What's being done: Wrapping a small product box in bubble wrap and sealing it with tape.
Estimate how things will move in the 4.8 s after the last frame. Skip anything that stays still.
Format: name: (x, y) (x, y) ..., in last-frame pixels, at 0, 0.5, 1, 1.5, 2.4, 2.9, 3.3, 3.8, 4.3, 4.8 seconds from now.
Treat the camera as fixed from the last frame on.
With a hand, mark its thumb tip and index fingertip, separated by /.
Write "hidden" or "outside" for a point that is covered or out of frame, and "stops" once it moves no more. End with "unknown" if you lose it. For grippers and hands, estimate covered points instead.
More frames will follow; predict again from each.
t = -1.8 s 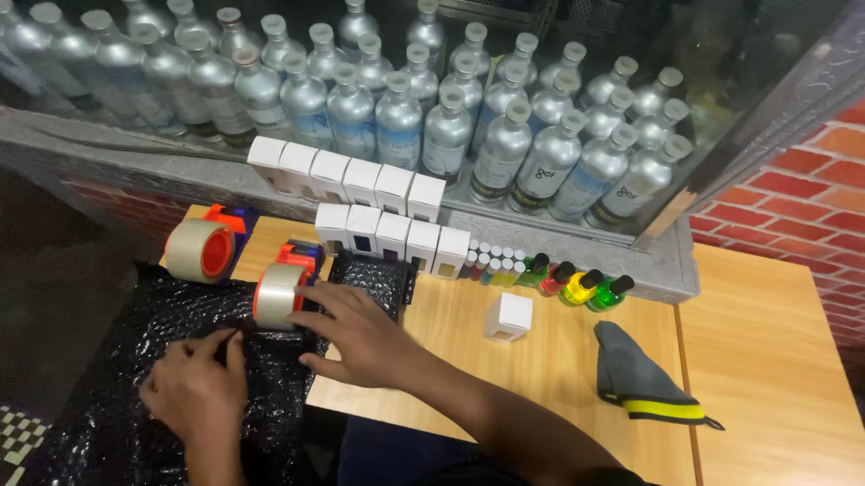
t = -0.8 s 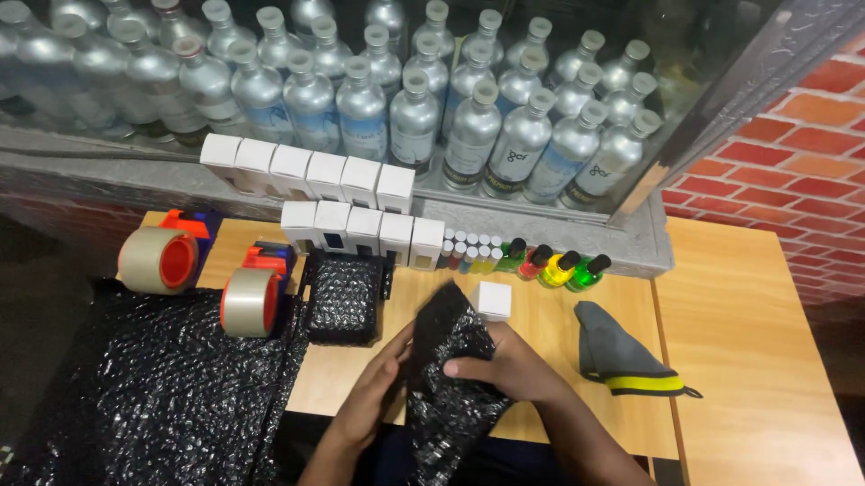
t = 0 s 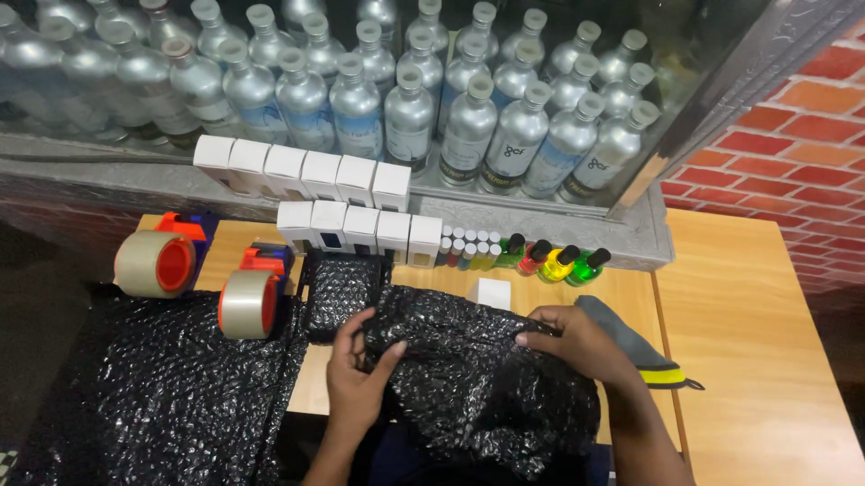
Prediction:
small black bubble wrap sheet: (480, 378) (476, 370) (481, 367) (489, 353) stops
white product box with red window: (493, 294) (493, 294) (506, 284) (500, 334) (484, 331) (486, 334) stops
left hand: (402, 347)/(375, 312) (423, 351)/(400, 319) (420, 341)/(402, 317) (449, 331)/(423, 304) (492, 388)/(467, 319) (485, 390)/(472, 294) (493, 384)/(472, 296) (482, 380)/(486, 302) (487, 387)/(489, 317) (481, 385)/(478, 300)
right hand: (519, 340)/(527, 344) (505, 320)/(506, 266) (503, 299)/(518, 259) (502, 324)/(505, 294) (488, 341)/(497, 286) (489, 385)/(502, 292) (487, 383)/(500, 295) (488, 380)/(512, 294) (491, 383)/(510, 299) (481, 386)/(503, 293)

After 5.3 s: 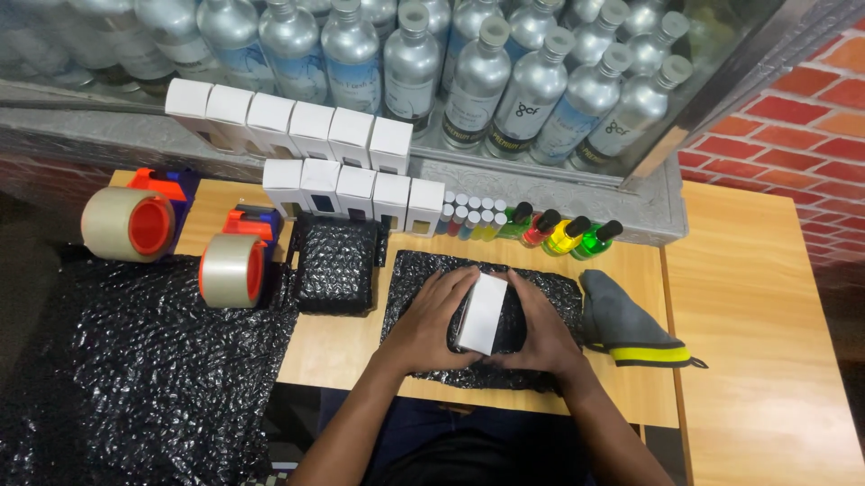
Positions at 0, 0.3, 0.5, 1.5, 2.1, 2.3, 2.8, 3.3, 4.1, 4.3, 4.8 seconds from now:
left hand: (479, 360)/(479, 273) (490, 355)/(480, 273) (493, 355)/(490, 283) (485, 331)/(482, 290) (483, 327)/(473, 288) (472, 318)/(469, 288) (476, 318)/(470, 300) (483, 326)/(474, 283) (472, 317)/(470, 281) (475, 327)/(470, 280) (476, 333)/(469, 280)
right hand: (487, 364)/(511, 270) (489, 363)/(522, 270) (487, 365)/(520, 269) (482, 360)/(499, 271) (479, 366)/(506, 271) (482, 352)/(505, 267) (485, 357)/(510, 275) (486, 358)/(501, 280) (485, 334)/(505, 271) (489, 330)/(511, 274) (490, 325)/(511, 276)

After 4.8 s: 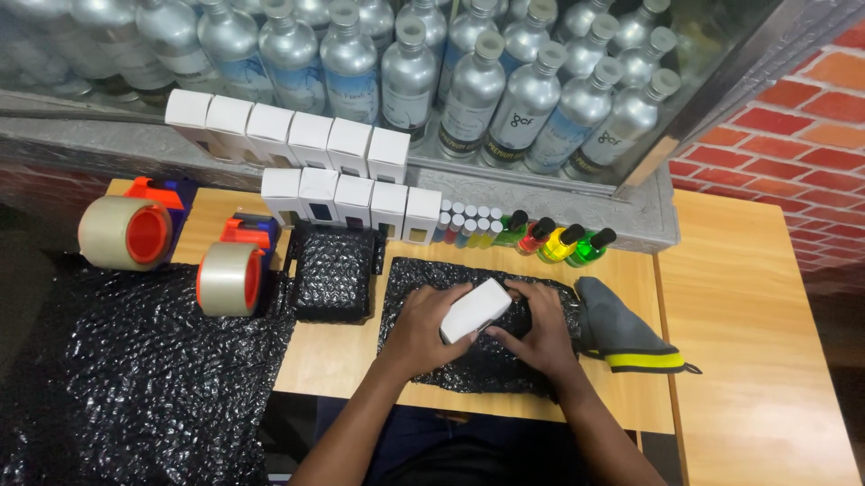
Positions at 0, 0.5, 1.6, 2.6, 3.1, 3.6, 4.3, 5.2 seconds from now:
left hand: (473, 339)/(466, 286) (466, 323)/(459, 290) (465, 321)/(458, 292) (449, 316)/(459, 284) (449, 318)/(459, 285) (451, 313)/(457, 276) (454, 327)/(462, 282) (455, 318)/(459, 274)
right hand: (487, 331)/(507, 282) (491, 324)/(510, 289) (476, 355)/(481, 315) (480, 356)/(490, 321) (478, 356)/(490, 318) (483, 357)/(499, 333) (485, 359)/(499, 333) (488, 333)/(497, 324)

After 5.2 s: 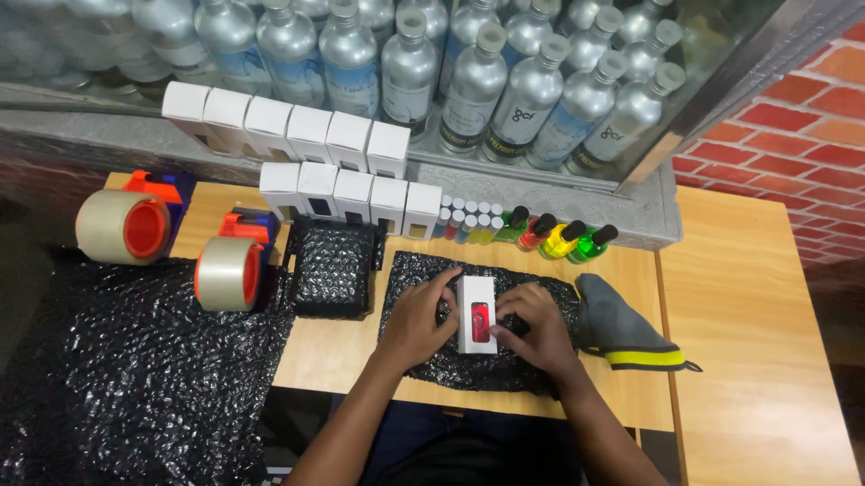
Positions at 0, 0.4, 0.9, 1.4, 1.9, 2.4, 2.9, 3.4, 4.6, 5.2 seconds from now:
small black bubble wrap sheet: (478, 327) (480, 330) (478, 329) (469, 334) (474, 335) (470, 336) (475, 343) (477, 330) (485, 296) (480, 294)
left hand: (455, 315)/(459, 271) (455, 313)/(454, 292) (448, 324)/(456, 304) (453, 308)/(461, 288) (476, 339)/(485, 325) (485, 402)/(490, 368) (466, 398)/(476, 362) (466, 430)/(478, 373) (443, 287)/(428, 265) (496, 343)/(491, 295)
right hand: (488, 330)/(497, 321) (503, 309)/(504, 309) (512, 304)/(509, 310) (509, 357)/(505, 359) (509, 378)/(510, 360) (505, 377)/(504, 353) (488, 414)/(492, 379) (498, 384)/(498, 383) (535, 299)/(532, 306) (546, 299)/(557, 278)

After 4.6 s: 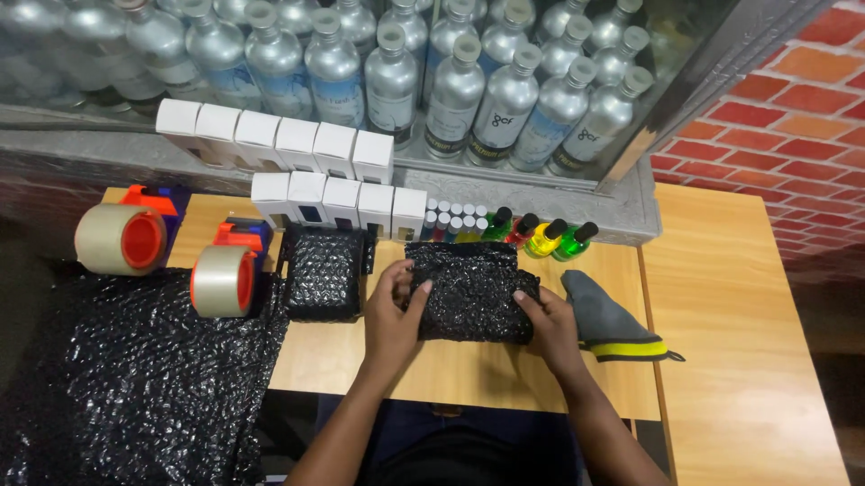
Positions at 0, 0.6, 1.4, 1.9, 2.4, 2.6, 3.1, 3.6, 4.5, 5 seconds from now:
left hand: (428, 287)/(413, 266) (482, 339)/(476, 294) (468, 342)/(454, 293) (471, 342)/(451, 278) (453, 342)/(439, 299) (449, 343)/(436, 287) (457, 346)/(441, 284) (454, 336)/(436, 289) (456, 330)/(422, 271) (451, 326)/(421, 274)
right hand: (520, 296)/(518, 303) (529, 295)/(539, 275) (494, 342)/(484, 294) (491, 347)/(490, 296) (489, 344)/(495, 289) (490, 350)/(493, 291) (492, 351)/(494, 295) (489, 342)/(495, 290) (492, 336)/(502, 290) (508, 315)/(508, 286)

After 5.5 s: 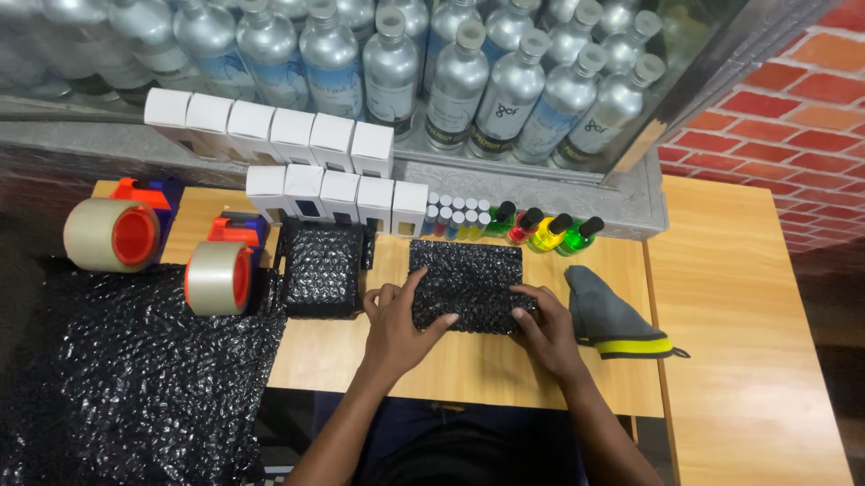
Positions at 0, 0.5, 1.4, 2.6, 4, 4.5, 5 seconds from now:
small black bubble wrap sheet: (469, 289) (467, 298) (470, 299) (465, 307) (462, 302) (464, 295) (461, 294)
left hand: (451, 322)/(422, 272) (463, 358)/(444, 282) (451, 327)/(442, 292) (463, 373)/(432, 299) (431, 321)/(418, 291) (433, 319)/(412, 279) (431, 307)/(408, 269)
right hand: (513, 309)/(509, 287) (510, 328)/(526, 287) (538, 319)/(543, 292) (498, 332)/(506, 301) (507, 341)/(525, 294) (526, 315)/(562, 286) (483, 339)/(489, 301)

